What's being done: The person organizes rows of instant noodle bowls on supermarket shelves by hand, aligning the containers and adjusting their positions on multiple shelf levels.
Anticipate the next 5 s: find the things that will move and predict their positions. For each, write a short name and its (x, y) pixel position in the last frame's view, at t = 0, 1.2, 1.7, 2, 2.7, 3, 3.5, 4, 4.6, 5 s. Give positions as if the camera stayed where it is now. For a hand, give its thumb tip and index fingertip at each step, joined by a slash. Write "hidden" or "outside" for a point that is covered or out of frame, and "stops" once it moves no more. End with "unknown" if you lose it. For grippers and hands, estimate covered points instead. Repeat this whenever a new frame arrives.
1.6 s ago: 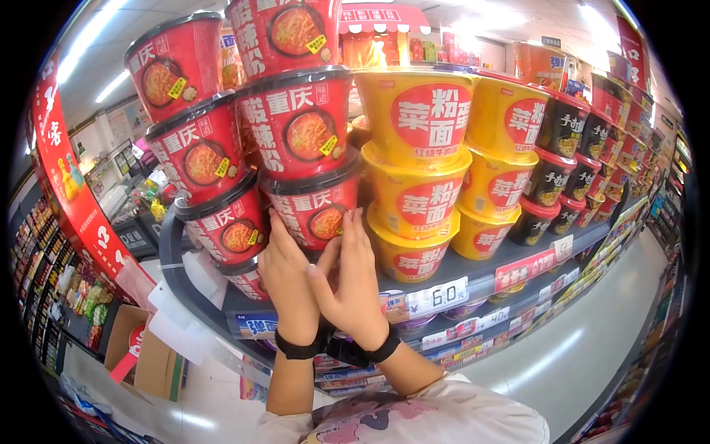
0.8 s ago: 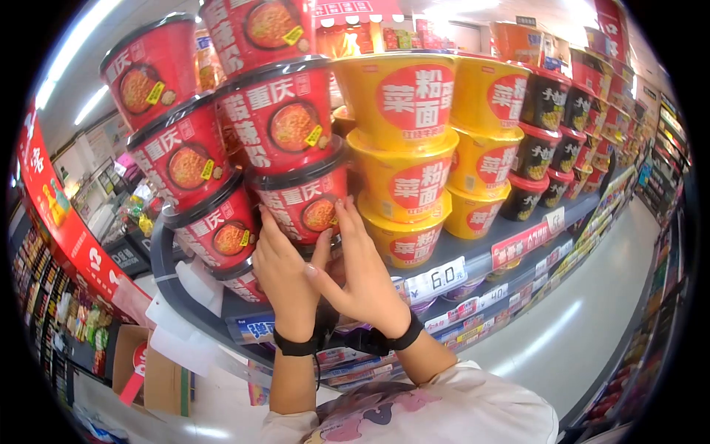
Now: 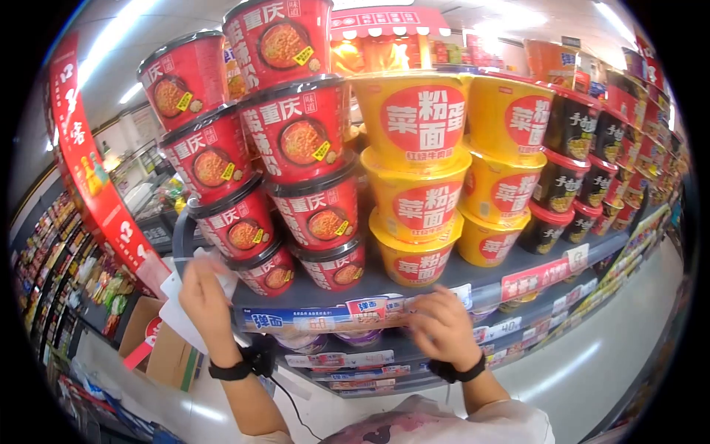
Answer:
left hand: (208, 264)/(215, 267) (259, 231)/(189, 200) (269, 270)/(209, 236) (266, 268)/(212, 241) (249, 264)/(212, 238) stops
right hand: (417, 326)/(411, 314) (439, 301)/(442, 285) (439, 301)/(442, 287) (437, 310)/(440, 295) (215, 266)/(258, 218) (226, 252)/(267, 203) (226, 251)/(266, 201) (230, 249)/(260, 203) stops

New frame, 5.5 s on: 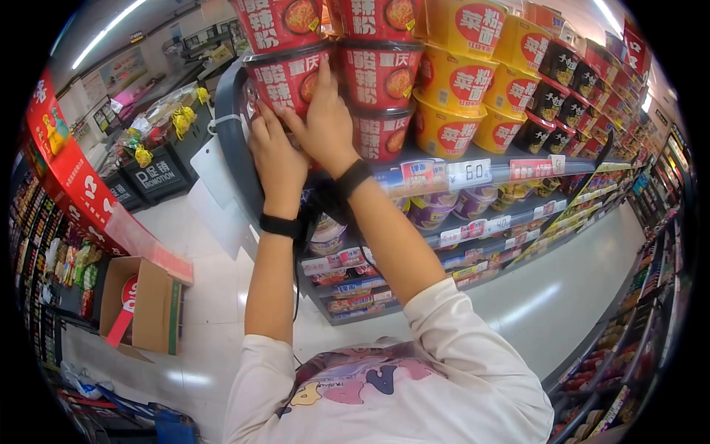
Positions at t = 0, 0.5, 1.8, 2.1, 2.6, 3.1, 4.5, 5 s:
left hand: (305, 129)/(262, 101) (306, 132)/(264, 102) (289, 28)/(246, 15) (284, 36)/(246, 15) outside outside (271, 14)/outside (299, 158)/(277, 126)
right hand: (284, 112)/(331, 60) (283, 112)/(332, 62) (284, 33)/outside (286, 36)/outside outside outside (312, 58)/(343, 20) (303, 161)/(342, 114)

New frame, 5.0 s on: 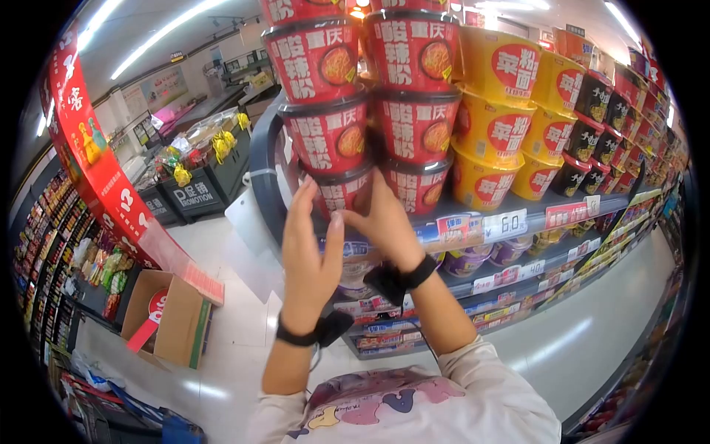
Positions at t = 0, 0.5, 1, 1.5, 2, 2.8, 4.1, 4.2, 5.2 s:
red noodle bowl with black lid: (303, 10) (303, 13) (304, 9) (304, 11) (297, 10) (302, 12) outside outside outside
left hand: (334, 220)/(312, 185) (353, 189)/(290, 168) (360, 195)/(291, 166) (356, 195)/(294, 172) (245, 98)/(231, 84) (313, 95)/(268, 68) (284, 81)/(283, 73) (284, 80)/(283, 73) (295, 82)/(290, 76)
right hand: (339, 215)/(379, 166) (341, 216)/(376, 165) (346, 214)/(377, 168) (350, 219)/(378, 168) (347, 95)/(384, 49) (303, 73)/(350, 48) (304, 68)/(344, 62) (305, 67)/(343, 61) (286, 82)/(356, 43)

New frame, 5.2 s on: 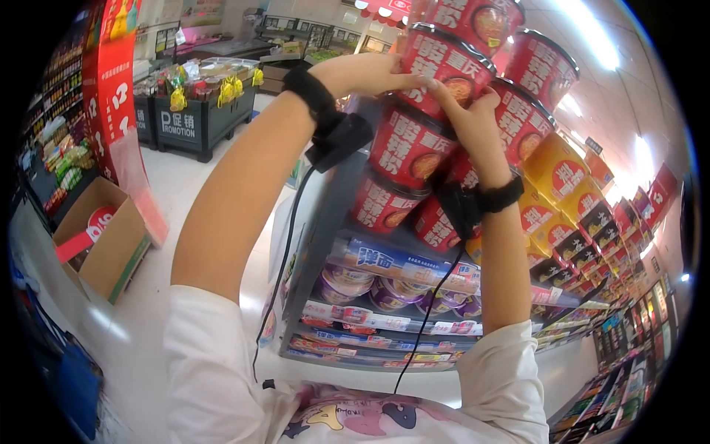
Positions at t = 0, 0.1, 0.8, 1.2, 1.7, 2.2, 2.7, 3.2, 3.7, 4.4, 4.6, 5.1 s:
red noodle bowl with black lid: (472, 18) (472, 23) (470, 24) (473, 28) (475, 25) (475, 25) (475, 25) (475, 25) (471, 32) (469, 39) (466, 39) (475, 32)
left hand: (425, 88)/(404, 74) (425, 89)/(407, 75) (422, 84)/(405, 65) (412, 75)/(397, 62) (291, 337)/(305, 331) (242, 343)/(240, 339) (187, 354)/(188, 349) (190, 242)/(190, 237) (421, 86)/(418, 80) (421, 96)/(414, 73) (420, 95)/(411, 71) (406, 53)/(393, 40)
right hand: (429, 87)/(480, 91) (428, 89)/(484, 94) (431, 93)/(486, 94) (448, 102)/(477, 102) (464, 304)/(464, 300) (437, 363)/(426, 370) (374, 374)/(374, 367) (451, 313)/(473, 294) (436, 101)/(495, 101) (445, 107)/(493, 104) (444, 108)/(493, 104) (478, 98)/(522, 95)

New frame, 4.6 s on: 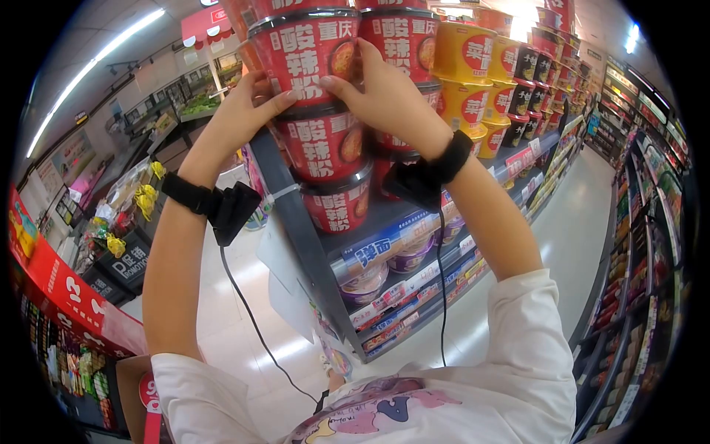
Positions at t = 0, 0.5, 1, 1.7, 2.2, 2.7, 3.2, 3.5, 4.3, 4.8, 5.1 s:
red noodle bowl with black lid: (296, 6) outside outside (307, 11) hidden hidden hidden hidden hidden outside outside
left hand: (295, 93)/(269, 73) (251, 66)/(232, 60) (285, 1)/(269, 6) (266, 1)/(245, 3) (253, 372)/(254, 378) (238, 241)/(222, 193) (309, 138)/(287, 105) (307, 138)/(279, 106) (315, 137)/(279, 103) (185, 177)/(196, 173) (253, 373)/(243, 385)
right hand: (325, 86)/(366, 42) (350, 53)/(387, 15) outside outside (391, 212)/(397, 199) (341, 172)/(382, 117) (323, 165)/(375, 109) (325, 165)/(369, 112) (329, 165)/(366, 114) (433, 198)/(436, 182) (468, 252)/(472, 270)

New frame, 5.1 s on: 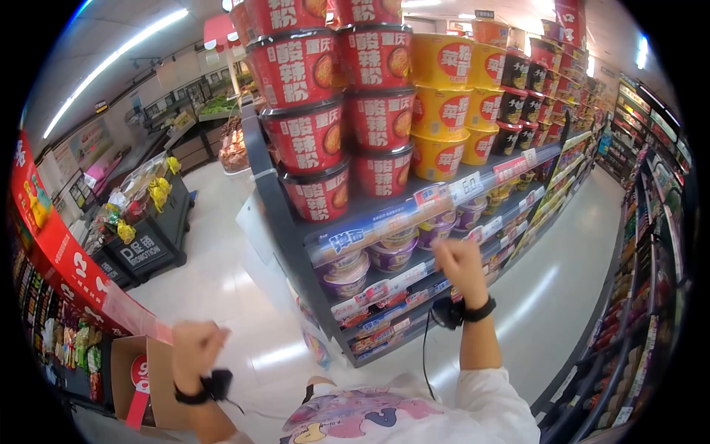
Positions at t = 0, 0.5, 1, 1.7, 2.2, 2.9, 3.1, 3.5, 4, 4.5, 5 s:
left hand: (224, 333)/(215, 343) (302, 412)/(300, 414) (364, 413)/(366, 410) (545, 297)/(542, 296) (529, 238)/(527, 237) (537, 183)/(536, 173) (543, 187)/(540, 179) (528, 185)/(515, 178) (525, 186)/(514, 177) (525, 182)/(515, 176) (528, 174)/(519, 173)
right hand: (432, 243)/(439, 263) (481, 359)/(479, 364) (521, 372)/(512, 381) (632, 293)/(630, 290) (622, 206)/(622, 198) (555, 184)/(553, 182) (542, 171)/(542, 164) (530, 170)/(527, 165) (534, 165)/(528, 164) (538, 167)/(532, 167) (538, 173)/(535, 170)

